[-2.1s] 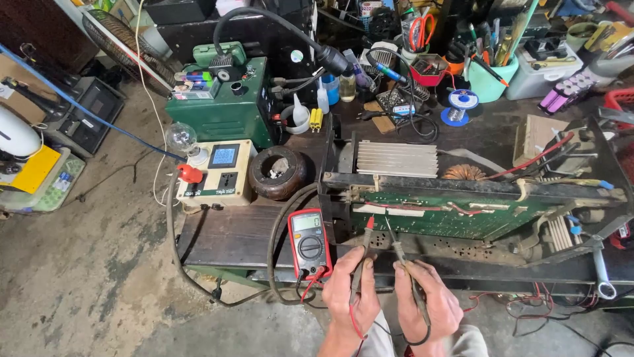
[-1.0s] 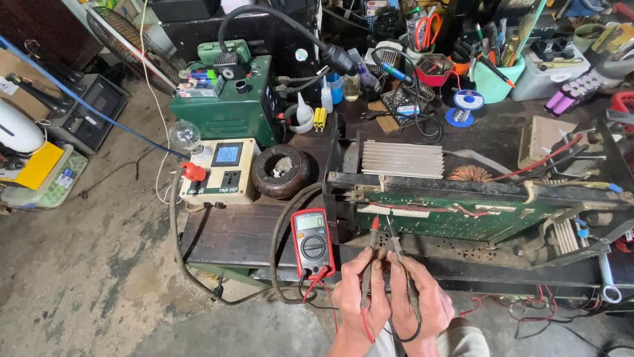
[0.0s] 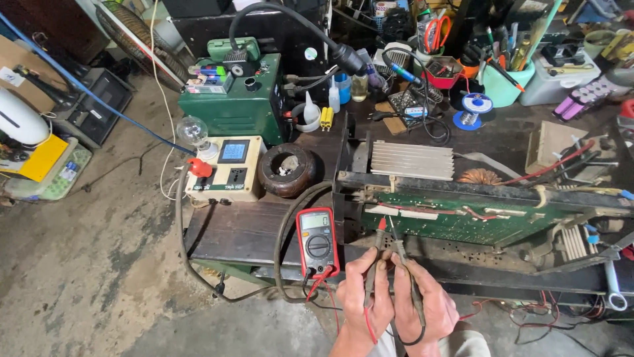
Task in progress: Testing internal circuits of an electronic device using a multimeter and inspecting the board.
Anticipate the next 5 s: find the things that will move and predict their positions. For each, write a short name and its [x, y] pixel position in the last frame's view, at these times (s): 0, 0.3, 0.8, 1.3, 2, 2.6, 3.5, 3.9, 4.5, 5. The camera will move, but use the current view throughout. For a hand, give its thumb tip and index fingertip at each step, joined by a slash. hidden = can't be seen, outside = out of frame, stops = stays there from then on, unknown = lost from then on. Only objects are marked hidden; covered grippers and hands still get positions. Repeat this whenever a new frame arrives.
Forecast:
black test probe: [404, 259] [404, 258] [405, 257] [404, 258] [403, 257] [404, 257] [394, 256] stops
right hand: [401, 265]/[411, 266] [401, 263]/[410, 262] [402, 263]/[411, 262] [403, 264]/[410, 262] [402, 266]/[411, 263] [401, 263]/[410, 260] [391, 266]/[401, 261] [389, 263]/[399, 260] stops

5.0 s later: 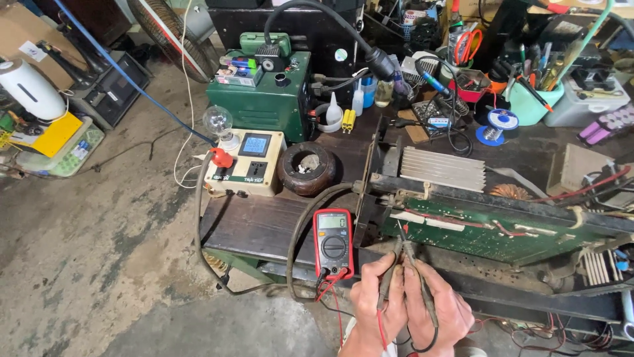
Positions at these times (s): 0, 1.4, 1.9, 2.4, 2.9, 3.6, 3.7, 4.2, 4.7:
red-tipped test probe: [392, 262] [395, 260] [395, 260] [395, 259] [395, 259] [404, 269] [415, 271] [421, 266] [421, 265]
black test probe: [413, 262] [425, 266] [424, 265] [424, 265] [424, 265] [434, 278] [444, 283] [454, 280] [453, 278]
left hand: [398, 268]/[392, 259] [399, 270]/[395, 258] [400, 269]/[394, 259] [400, 269]/[394, 258] [399, 269]/[393, 257] [407, 283]/[403, 268] [419, 286]/[416, 269] [422, 280]/[421, 265] [423, 279]/[420, 265]
right hand: [408, 270]/[418, 266] [423, 275]/[430, 269] [423, 275]/[429, 270] [423, 274]/[429, 269] [420, 276]/[430, 270] [434, 291]/[436, 287] [448, 295]/[448, 288] [452, 295]/[459, 287] [452, 292]/[461, 286]

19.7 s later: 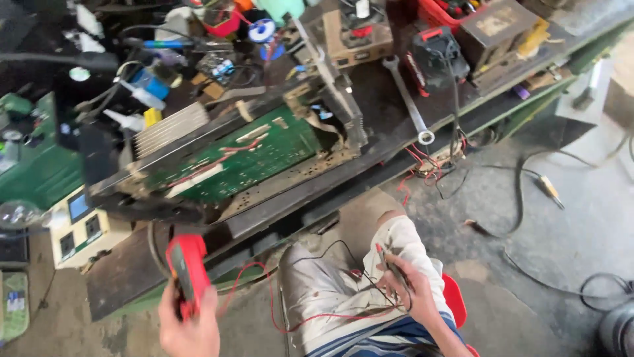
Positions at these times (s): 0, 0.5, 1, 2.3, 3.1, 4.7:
red digital multimeter: [188, 273] [346, 202] hidden hidden hidden [170, 234]
red-tipped test probe: [390, 265] hidden hidden hidden hidden [320, 256]
black test probe: [393, 279] hidden hidden hidden hidden [328, 257]
left hand: [213, 290]/[176, 277] [354, 209]/[338, 201] [354, 188]/[347, 182] [180, 227]/[185, 221] [182, 228]/[186, 230] [199, 243]/[153, 244]
right hand: [387, 271]/[384, 255] [368, 185]/[364, 182] [360, 179]/[359, 178] [372, 156]/[375, 150] [382, 189]/[382, 183] [335, 279]/[324, 282]

